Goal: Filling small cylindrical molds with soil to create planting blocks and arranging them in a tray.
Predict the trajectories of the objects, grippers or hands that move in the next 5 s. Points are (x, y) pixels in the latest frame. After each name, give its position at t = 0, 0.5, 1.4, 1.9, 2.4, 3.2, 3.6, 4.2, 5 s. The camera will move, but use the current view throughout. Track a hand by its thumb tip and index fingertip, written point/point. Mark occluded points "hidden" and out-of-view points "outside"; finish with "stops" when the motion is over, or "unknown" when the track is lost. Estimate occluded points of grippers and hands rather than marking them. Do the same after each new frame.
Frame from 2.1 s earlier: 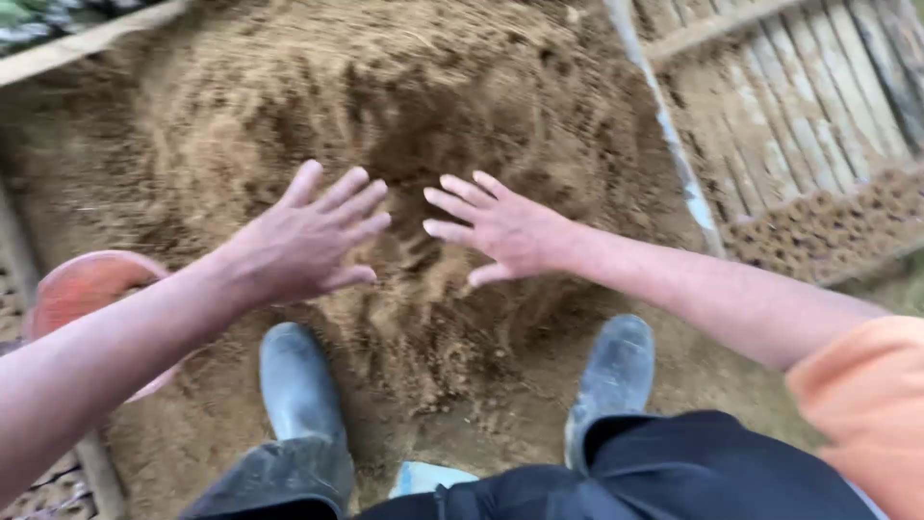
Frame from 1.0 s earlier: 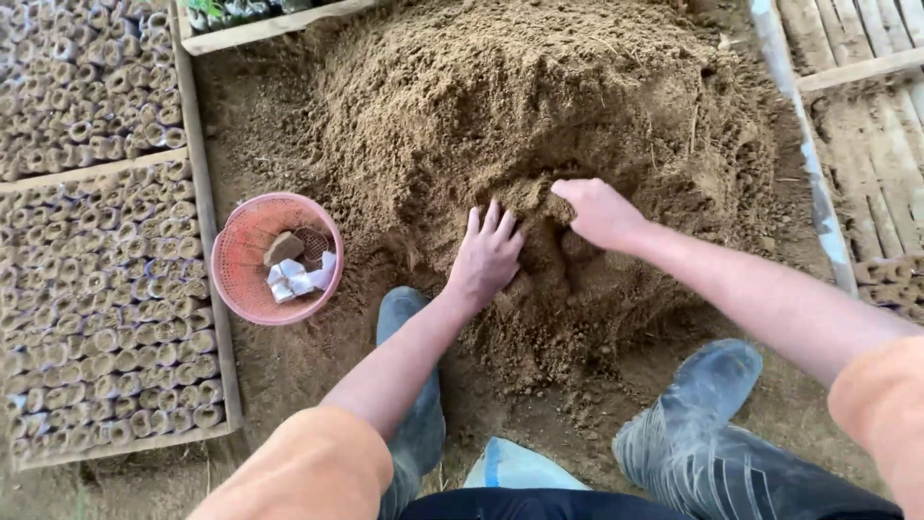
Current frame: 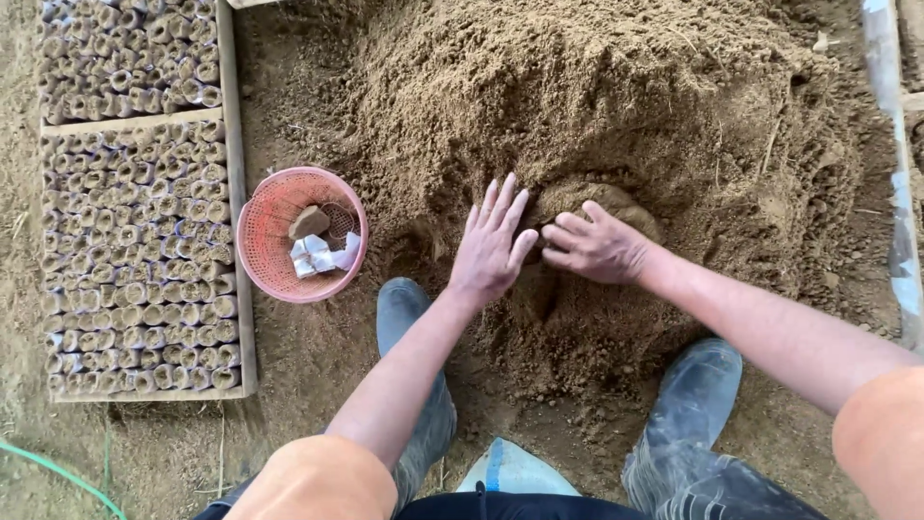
bundle of white plastic sleeves: (345, 253) (345, 253) (345, 253) (345, 253) (345, 253) (345, 253) (345, 253) (346, 242) (339, 225)
left hand: (536, 231)/(527, 191) (514, 155)/(530, 155) (574, 149)/(612, 165) (531, 151)/(580, 180) (548, 158)/(588, 182) (368, 204)/(360, 216) (346, 266)/(347, 281) (348, 263)/(347, 261) (340, 238)/(342, 228)
right hand: (571, 251)/(545, 248) (587, 188)/(585, 186) (609, 152)/(579, 148) (570, 267)/(571, 202) (585, 267)/(555, 224) (602, 225)/(586, 214) (591, 226)/(581, 216) (581, 230)/(584, 219) (581, 232)/(586, 218)

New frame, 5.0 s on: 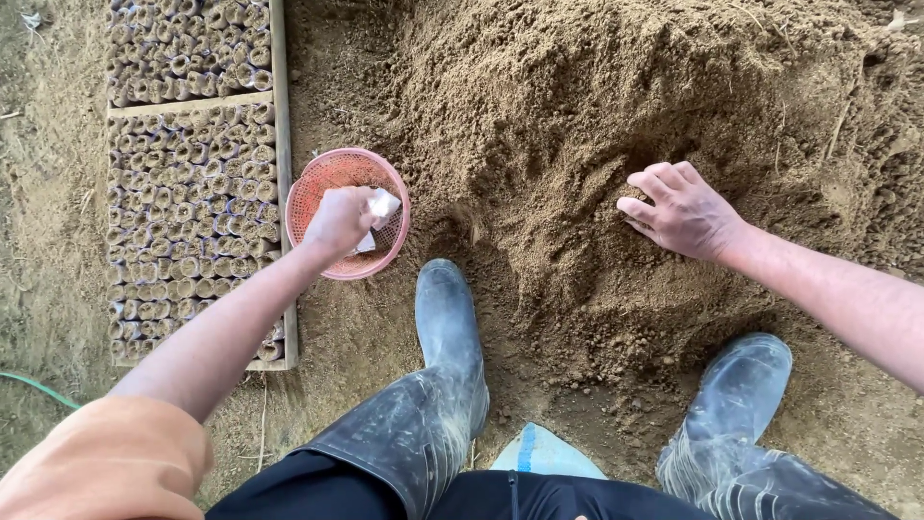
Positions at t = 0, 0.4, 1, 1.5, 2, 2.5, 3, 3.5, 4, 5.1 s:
bundle of white plastic sleeves: (381, 207) (375, 200) (373, 226) (369, 223) (369, 227) (368, 232) (378, 223) (378, 223) (387, 230) (376, 215)
left hand: (381, 220)/(383, 210) (371, 213)/(368, 211) (381, 215)/(380, 212) (362, 207)/(369, 202) (397, 244)/(404, 238) (374, 216)/(378, 206) (359, 203)/(371, 191) (356, 223)/(367, 204) (374, 228)/(385, 207) (365, 209)/(366, 222)

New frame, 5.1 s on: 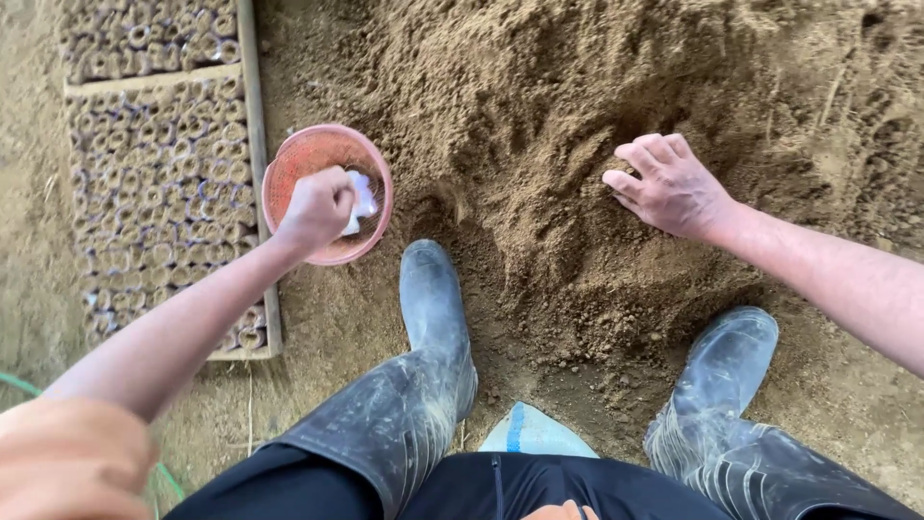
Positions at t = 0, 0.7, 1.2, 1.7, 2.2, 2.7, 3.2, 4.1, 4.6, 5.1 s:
small clear plastic sleeve: hidden hidden (504, 139) (650, 116) (676, 148) (649, 173) (631, 180) (632, 173) (638, 162) (631, 162)
bundle of white plastic sleeves: (360, 195) (373, 181) stops
left hand: (349, 189)/(350, 203) (346, 192)/(360, 201) (499, 166)/(481, 151) (641, 154)/(654, 49) (685, 172)/(688, 72) (678, 140)/(706, 101) (648, 148)/(676, 94) (619, 158)/(645, 112) (635, 155)/(644, 111) (640, 151)/(642, 108)
right hand: (616, 193)/(620, 184) (618, 191)/(620, 185) (631, 178)/(617, 176) (687, 140)/(664, 143) (693, 148)/(683, 151) (655, 173)/(650, 164) (647, 158)/(637, 169) (664, 144)/(647, 173) (651, 146)/(633, 145) (636, 154)/(623, 140)

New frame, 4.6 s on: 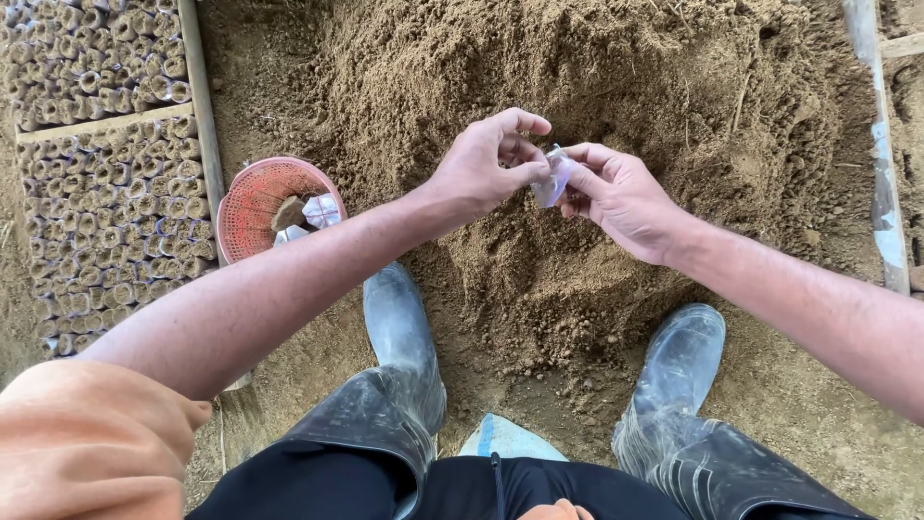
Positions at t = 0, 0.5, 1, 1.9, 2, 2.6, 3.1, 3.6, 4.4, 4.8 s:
small clear plastic sleeve: (552, 178) (544, 178) (561, 156) (541, 174) (540, 170) (548, 169) (560, 162) (558, 188) (550, 180) (526, 179)
left hand: (547, 172)/(551, 131) (551, 168)/(549, 128) (559, 157)/(548, 114) (541, 152)/(529, 103) (532, 139)/(518, 99) (543, 163)/(536, 117) (543, 150)/(543, 115) (558, 181)/(552, 120) (535, 164)/(532, 109) (518, 161)/(503, 95)
right hand: (560, 163)/(547, 162) (542, 172)/(534, 159) (565, 154)/(556, 157) (543, 181)/(544, 183) (545, 178)/(543, 182) (561, 161)/(554, 178) (537, 176)/(537, 177) (520, 221)/(520, 196) (560, 221)/(572, 156) (545, 244)/(551, 168)

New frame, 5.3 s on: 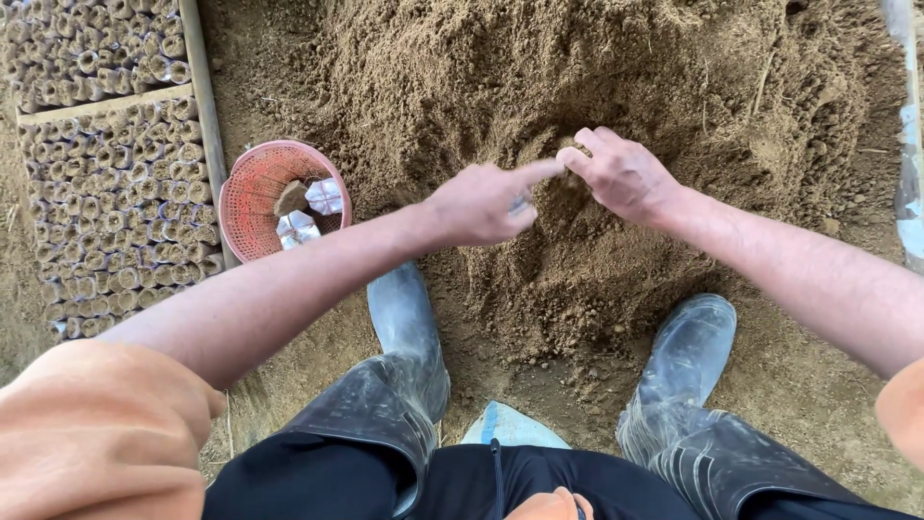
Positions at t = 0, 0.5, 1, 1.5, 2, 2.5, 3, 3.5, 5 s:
left hand: (530, 208)/(568, 161) (564, 242)/(564, 232) (572, 229)/(573, 214) (566, 232)/(566, 210) (557, 243)/(566, 219) (558, 234)/(552, 217) (548, 235)/(556, 222) (544, 238)/(551, 224) (544, 237)/(549, 227)
right hand: (597, 160)/(570, 160) (561, 165)/(563, 159) (568, 187)/(556, 161) (586, 204)/(545, 168) (604, 209)/(581, 157) (570, 206)/(556, 157) (582, 194)/(553, 148) (604, 214)/(590, 174) (602, 205)/(579, 177)

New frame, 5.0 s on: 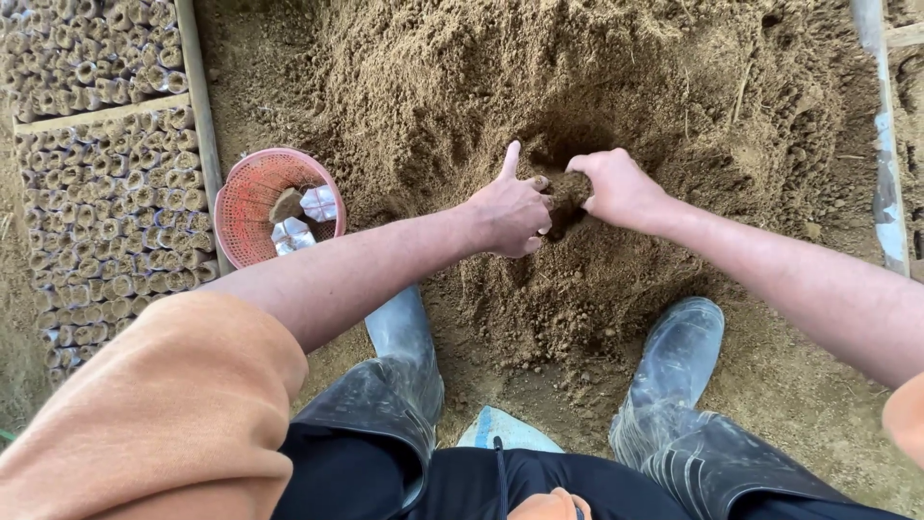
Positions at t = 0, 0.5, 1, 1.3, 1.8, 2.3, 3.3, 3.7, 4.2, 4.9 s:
right hand: (590, 209)/(567, 182) (572, 213)/(530, 159) (592, 238)/(582, 171) (592, 217)/(578, 183) (576, 219)/(529, 161) (558, 253)/(561, 165) (572, 212)/(534, 155) (585, 203)/(574, 141) (580, 204)/(569, 179) (563, 212)/(545, 155)

